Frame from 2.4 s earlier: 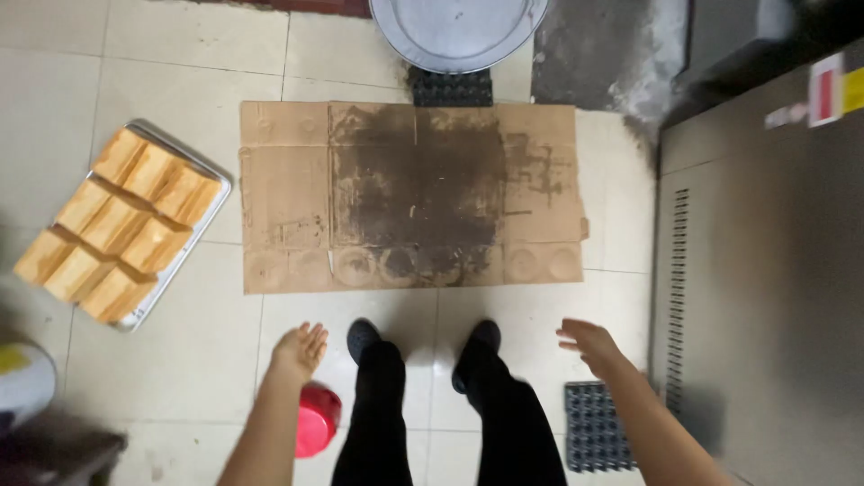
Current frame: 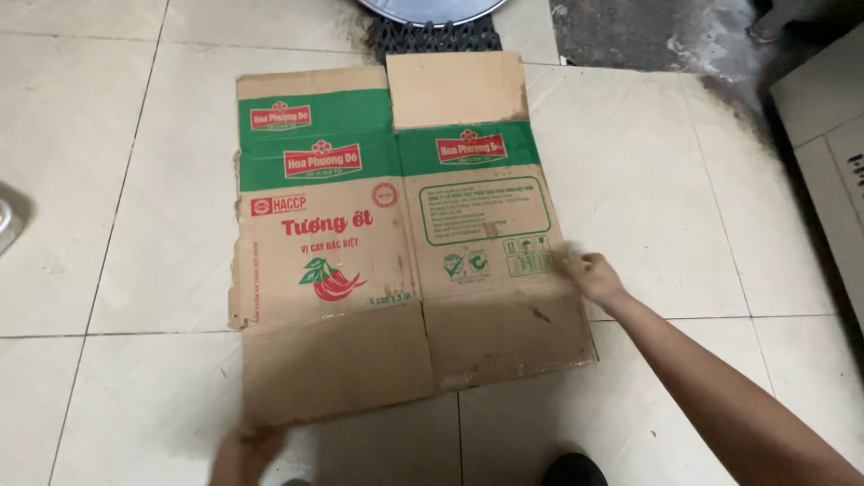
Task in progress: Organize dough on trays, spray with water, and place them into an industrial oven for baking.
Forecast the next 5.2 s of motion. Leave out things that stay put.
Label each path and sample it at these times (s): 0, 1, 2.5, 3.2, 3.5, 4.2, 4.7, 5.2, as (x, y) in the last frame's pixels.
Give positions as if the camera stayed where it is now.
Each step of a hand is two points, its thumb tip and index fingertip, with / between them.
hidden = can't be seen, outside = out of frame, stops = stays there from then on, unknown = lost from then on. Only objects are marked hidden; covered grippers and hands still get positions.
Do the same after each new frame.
flattened printed cardboard box: (409, 243) (476, 230) hidden hidden outside outside stops
left hand: (222, 445)/(239, 435) (363, 296)/(362, 312) unknown
right hand: (559, 261)/(580, 255) (515, 343)/(504, 321) unknown

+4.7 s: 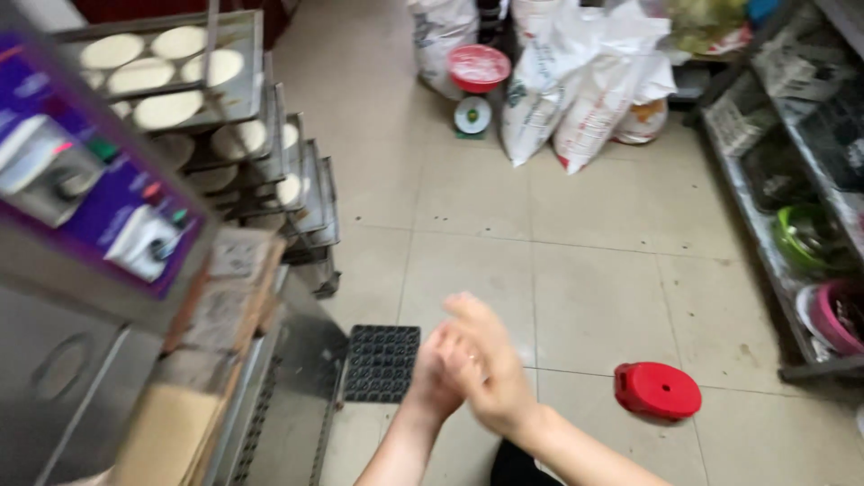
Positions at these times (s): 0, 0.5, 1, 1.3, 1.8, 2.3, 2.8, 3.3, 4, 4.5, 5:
small black oven temperature knob: (158, 250) (158, 250) (158, 250) (158, 250) (158, 250) (97, 169) (100, 141) (102, 135) (121, 115) hidden hidden
large silver-capped oven temperature knob: (70, 178) (70, 178) (70, 178) (70, 178) (70, 178) (70, 178) (70, 178) (70, 178) (70, 178) outside outside
left hand: (443, 327)/(474, 310) (511, 207)/(540, 206) (336, 158)/(329, 155) (274, 169)/(277, 171) (162, 141)/(179, 148) (117, 106)/(110, 134) (112, 107)/(111, 127) (110, 108)/(110, 129) (126, 82)/(131, 109) outside outside
right hand: (456, 355)/(448, 324) (546, 226)/(537, 216) (512, 180)/(505, 179) (437, 133)/(433, 136) (338, 53)/(334, 62) (318, 51)/(316, 63) (318, 83)/(315, 93) (313, 90)/(310, 100) (280, 74)/(285, 84) (243, 62)/(247, 74) (267, 78)/(272, 91)

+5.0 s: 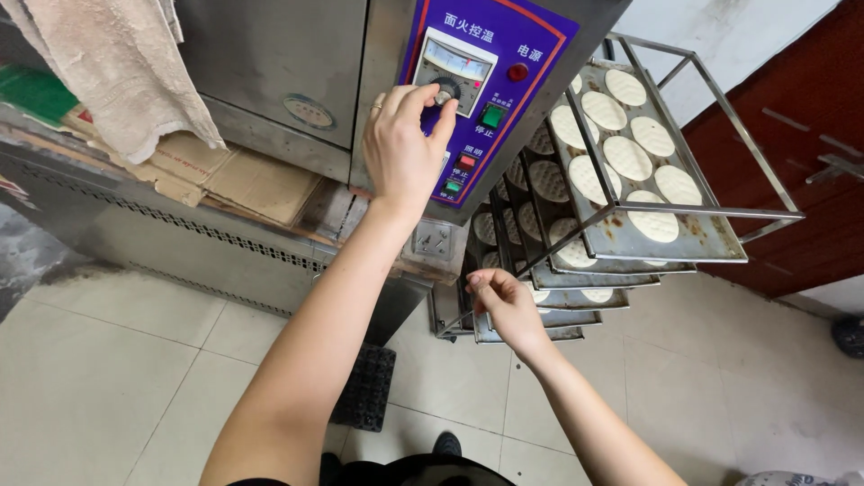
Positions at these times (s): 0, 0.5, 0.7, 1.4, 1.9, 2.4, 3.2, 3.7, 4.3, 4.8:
baking tray of round dough: (629, 159) (629, 159) (629, 159) (629, 159) (629, 159) (629, 159) (629, 159) (629, 159) (707, 105) (729, 167)
left hand: (450, 102)/(434, 91) (458, 105)/(443, 91) (464, 106)/(447, 92) (489, 183)/(479, 141) (481, 188)/(471, 123) (475, 178)/(463, 112) (483, 265)/(467, 207) (481, 278)/(464, 241) (512, 333)/(499, 305) (506, 338)/(500, 321)
right hand: (476, 278)/(469, 283) (473, 285)/(465, 290) (472, 286)/(464, 290) (476, 290)/(469, 294) (487, 296)/(477, 298) (488, 298)/(480, 299) (489, 307)/(479, 308) (578, 263)/(571, 261) (617, 199)/(607, 201) (601, 270)/(600, 264)

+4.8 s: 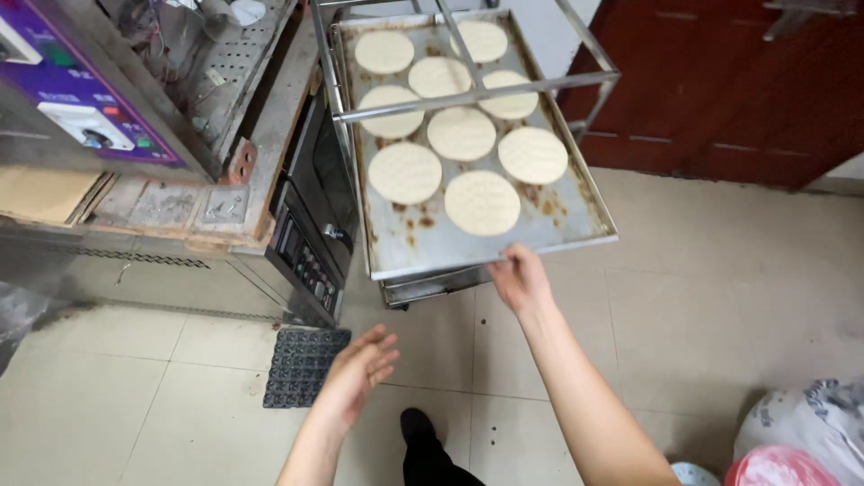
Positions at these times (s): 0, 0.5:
baking tray of round dough: (462, 135) (520, 397)
left hand: (377, 349)/(384, 329) (402, 398)/(421, 353)
right hand: (505, 251)/(506, 243) (603, 401)/(604, 392)

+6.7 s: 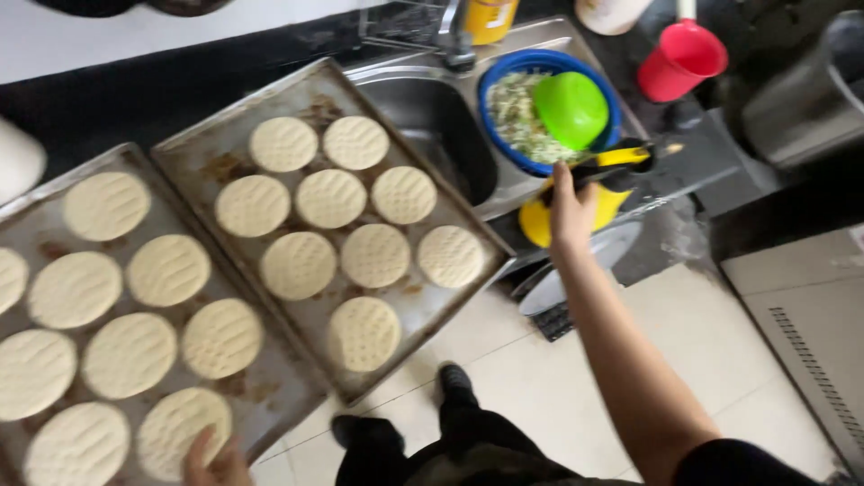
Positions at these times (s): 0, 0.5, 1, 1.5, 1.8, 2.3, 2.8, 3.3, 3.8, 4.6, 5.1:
yellow pump spray bottle: (574, 205) (598, 260) (447, 174) (482, 233) (346, 161) (373, 240) (178, 203) (46, 179) (40, 342) (187, 258) (427, 211)
right hand: (562, 168)/(565, 171) (624, 161)/(612, 209) (434, 68)/(442, 106) (404, 148)/(434, 166) (294, 51)/(320, 81) (275, 170)/(309, 178) (73, 144)/(128, 151) outside outside (117, 159)/(161, 171) (454, 82)/(480, 140)

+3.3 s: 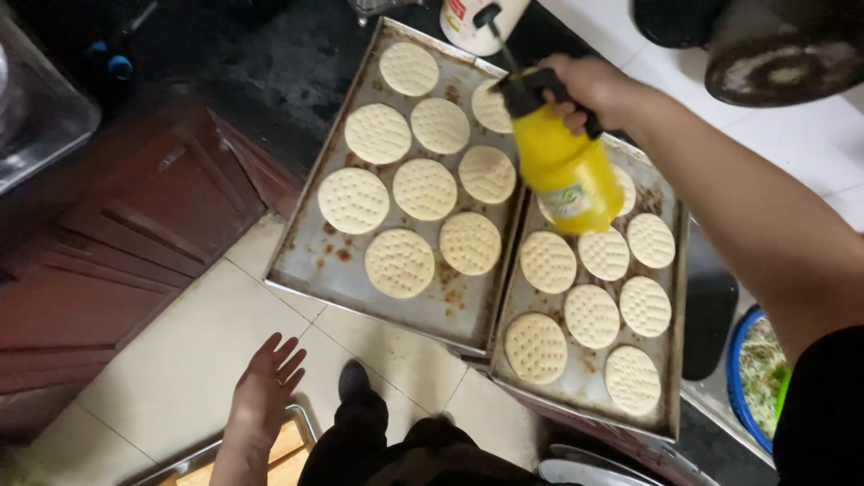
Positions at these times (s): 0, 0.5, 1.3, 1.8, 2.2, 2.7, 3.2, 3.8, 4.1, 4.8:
yellow pump spray bottle: (562, 158) (459, 211) (588, 275) (761, 436) outside outside outside outside hidden hidden
left hand: (271, 353)/(282, 335) (280, 308)/(304, 304) (301, 297)/(314, 296) (345, 293)/(355, 291) (345, 284)/(354, 278) (334, 340)/(343, 339) (415, 474)/(423, 474) outside outside outside
right hand: (542, 67)/(551, 102) (428, 117)/(451, 135) (581, 174)/(595, 205) (824, 368)/(795, 418) outside outside outside outside outside outside

